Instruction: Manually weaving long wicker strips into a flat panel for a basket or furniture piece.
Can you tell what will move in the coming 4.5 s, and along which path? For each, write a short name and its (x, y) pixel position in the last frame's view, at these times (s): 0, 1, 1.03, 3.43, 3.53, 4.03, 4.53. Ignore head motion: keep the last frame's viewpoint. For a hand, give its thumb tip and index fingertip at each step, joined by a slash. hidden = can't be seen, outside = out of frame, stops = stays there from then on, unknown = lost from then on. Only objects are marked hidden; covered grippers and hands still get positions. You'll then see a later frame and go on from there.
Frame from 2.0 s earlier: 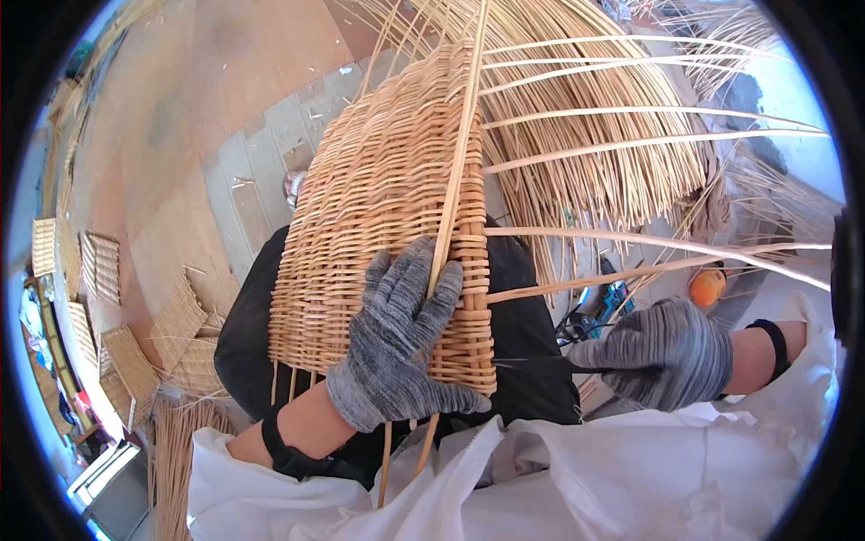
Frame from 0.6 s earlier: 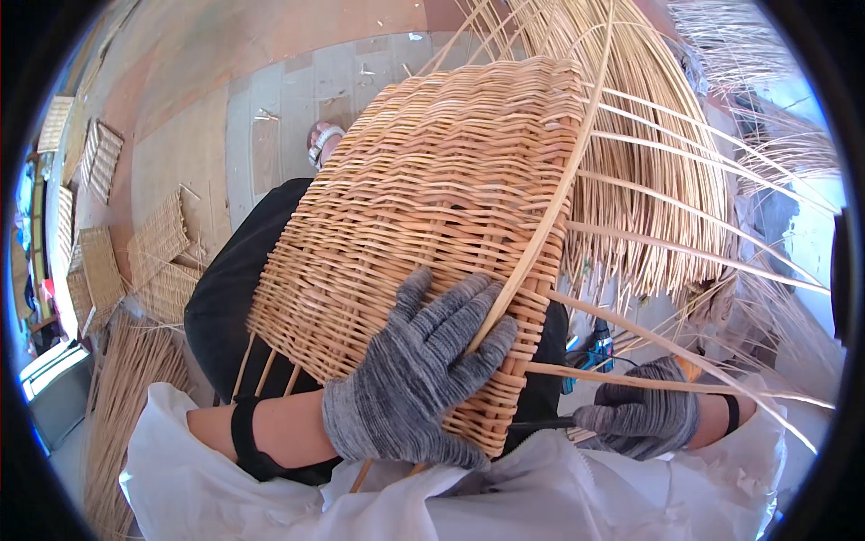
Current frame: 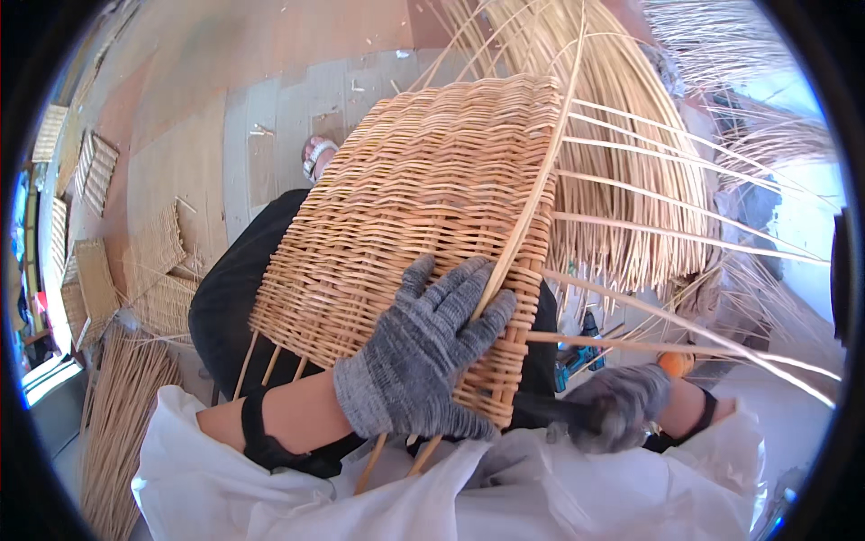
woven wicker panel: (412, 237) (426, 300) (432, 295) (413, 181) (387, 125) hidden hidden
knife with wooden handle: (568, 413) (582, 418) (582, 418) (522, 259) (551, 262) hidden (35, 277)
long wicker strip: (541, 176) (691, 464) (679, 465) (678, 405) (686, 438) hidden hidden
long wicker strip: (556, 149) (524, 63) (549, 94) (330, 85) (277, 3) hidden hidden
left hand: (482, 431)/(503, 299) (424, 337)/(445, 259) (428, 332)/(454, 267) (314, 156)/(308, 160) (251, 88)/(243, 104) unknown
right hand: (578, 448)/(554, 437) (675, 448)/(667, 402) (666, 454)/(657, 420) (512, 285)/(529, 276) (514, 287)/(524, 264) unknown

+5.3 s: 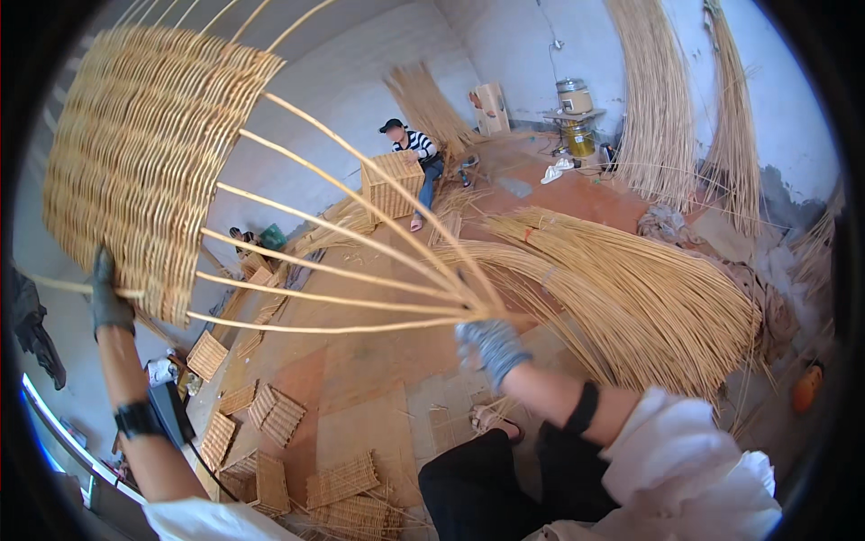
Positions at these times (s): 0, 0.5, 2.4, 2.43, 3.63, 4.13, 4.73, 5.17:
woven wicker panel: (149, 162) (313, 301) (506, 472) (505, 472) (531, 442) (529, 444) stops
knife with wooden handle: (469, 308) hidden hidden hidden (639, 455) (641, 456) (643, 421) (636, 416)
long wicker strip: (61, 284) (224, 423) hidden hidden (573, 330) stops
left hand: (106, 248)/(105, 237) (347, 406)/(304, 385) (569, 436)/(568, 404) (567, 432)/(566, 397) (574, 446)/(589, 389) (573, 450)/(588, 390) (581, 441)/(590, 389) (580, 439)/(587, 389)
right hand: (464, 325)/(462, 331) (450, 357)/(446, 348) (568, 537)/(555, 532) (591, 519)/(581, 520) (646, 469)/(642, 445) (645, 466)/(642, 444) (652, 430)/(641, 408) (647, 420)/(639, 405)

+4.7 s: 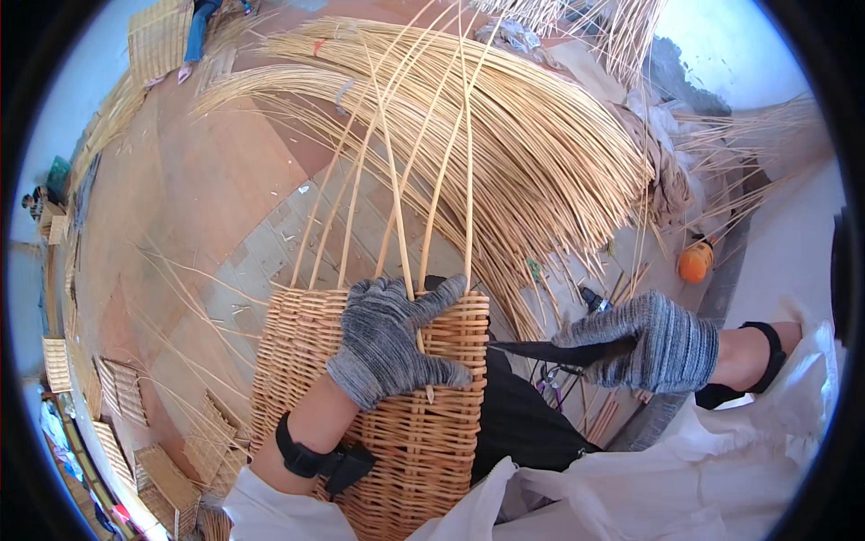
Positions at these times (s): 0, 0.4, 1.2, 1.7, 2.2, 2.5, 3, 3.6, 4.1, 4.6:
woven wicker panel: (378, 413) (374, 405) (359, 402) (360, 395) (353, 397) (358, 412) (363, 417) stops
knife with wooden handle: (568, 356) (551, 342) (539, 330) (525, 315) (524, 317) (536, 329) (547, 297) (545, 333) stops
long wicker strip: (395, 183) (393, 177) (388, 186) (381, 183) (380, 181) (392, 194) (360, 172) (691, 354) (664, 345) (661, 314)
left hand: (464, 383)/(452, 285) (459, 377)/(444, 282) (455, 368)/(436, 275) (453, 365)/(432, 273) (447, 373)/(429, 276) (452, 376)/(441, 282) (400, 288)/(384, 225) (449, 372)/(435, 264) (451, 384)/(441, 279) (462, 372)/(449, 272)
right hand: (591, 382)/(565, 338) (580, 362)/(553, 324) (562, 345)/(534, 322) (560, 332)/(528, 316) (541, 331)/(516, 316) (547, 353)/(530, 356) (554, 299)/(554, 278) (678, 359)/(673, 368) (580, 349)/(591, 335) (549, 347)/(557, 339)

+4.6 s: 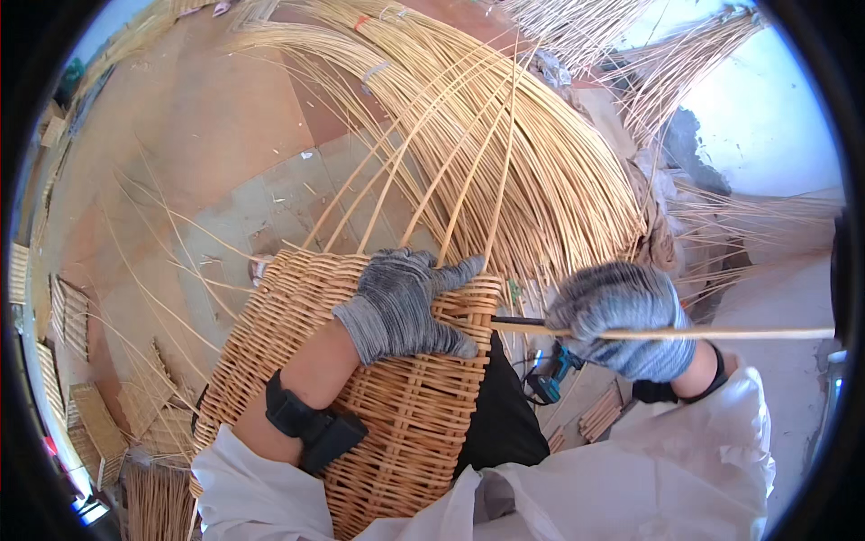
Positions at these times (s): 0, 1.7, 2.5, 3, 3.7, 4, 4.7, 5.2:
woven wicker panel: (358, 385) (334, 379) (331, 375) (338, 376) (348, 378) (349, 378) (350, 373) (334, 377)
knife with wooden handle: (538, 322) (540, 378) (558, 408) (564, 386) (548, 383) (544, 374) (547, 391) (583, 362)
long wicker strip: (669, 334) (656, 373) stops
left hand: (474, 356)/(480, 259) (459, 374)/(460, 278) (447, 370)/(454, 271) (467, 363)/(462, 266) (478, 360)/(462, 273) (475, 354)/(459, 272) (484, 350)/(471, 266) (452, 360)/(438, 265)
right hand: (579, 341)/(591, 333) (554, 391)/(538, 382) (554, 447)/(549, 404) (603, 425)/(590, 391) (583, 384)/(564, 359) (568, 382)/(547, 363) (540, 396)/(530, 393) (533, 329)/(524, 320)

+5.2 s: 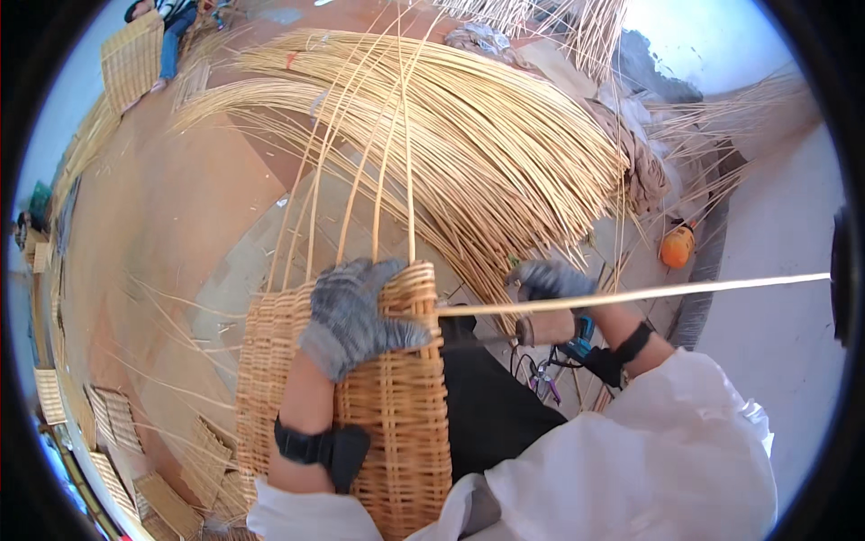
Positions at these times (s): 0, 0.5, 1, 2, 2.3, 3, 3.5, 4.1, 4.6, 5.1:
woven wicker panel: (354, 399) (340, 417) (350, 399) (368, 364) (364, 321) (356, 326) (363, 406) (351, 347) stops
small bunch of wicker strips: hidden hidden (411, 232) (518, 213) (566, 206) (556, 232) (565, 243) (562, 246) (560, 257) (551, 259)
left hand: (430, 343)/(397, 262) (432, 357)/(408, 277) unknown
right hand: (522, 296)/(512, 290) (447, 291)/(444, 274) (444, 274)/(446, 262) (510, 255)/(509, 253) (612, 283)/(607, 296) (596, 299)/(590, 297) (597, 310)/(592, 305) (597, 315)/(590, 311) (591, 320)/(587, 317) (586, 319)/(582, 319)

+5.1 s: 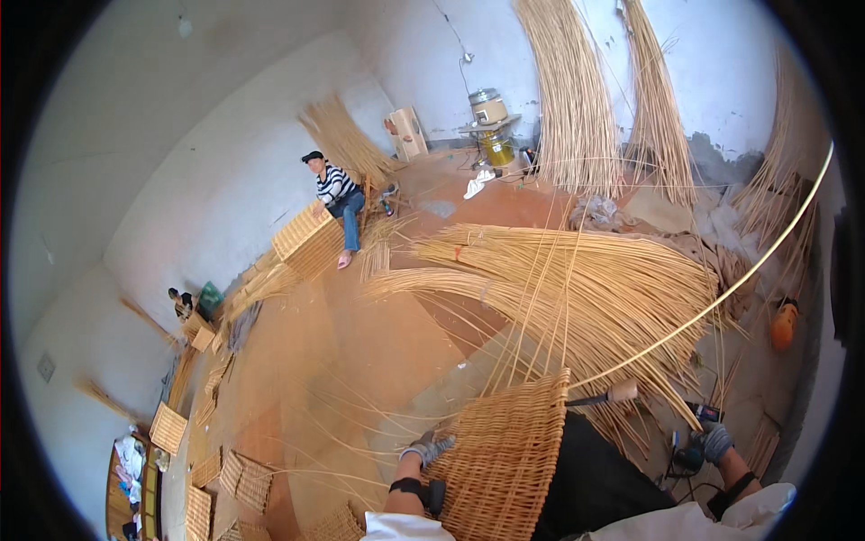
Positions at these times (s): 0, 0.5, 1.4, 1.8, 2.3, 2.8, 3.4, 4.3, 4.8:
woven wicker panel: (497, 457) (497, 456) (498, 452) (499, 445) (505, 464) (516, 475) (509, 469) (521, 437) (524, 435)
small bunch of wicker strips: (662, 383) (660, 387) (697, 361) (738, 246) (787, 330) (786, 300) (466, 263) (471, 205) (480, 200)
left hand: (454, 438)/(431, 423) (456, 432)/(439, 425) (454, 428)/(435, 413) (445, 436)/(425, 423) (429, 436)/(421, 434) (426, 446)/(422, 440) (417, 441)/(404, 434) (433, 440)/(424, 437) (435, 444)/(421, 439)
right hand: (695, 427)/(693, 428) (688, 434)/(688, 432) (738, 408)/(736, 416) (770, 366)/(771, 379) (824, 297)/(818, 279) unknown

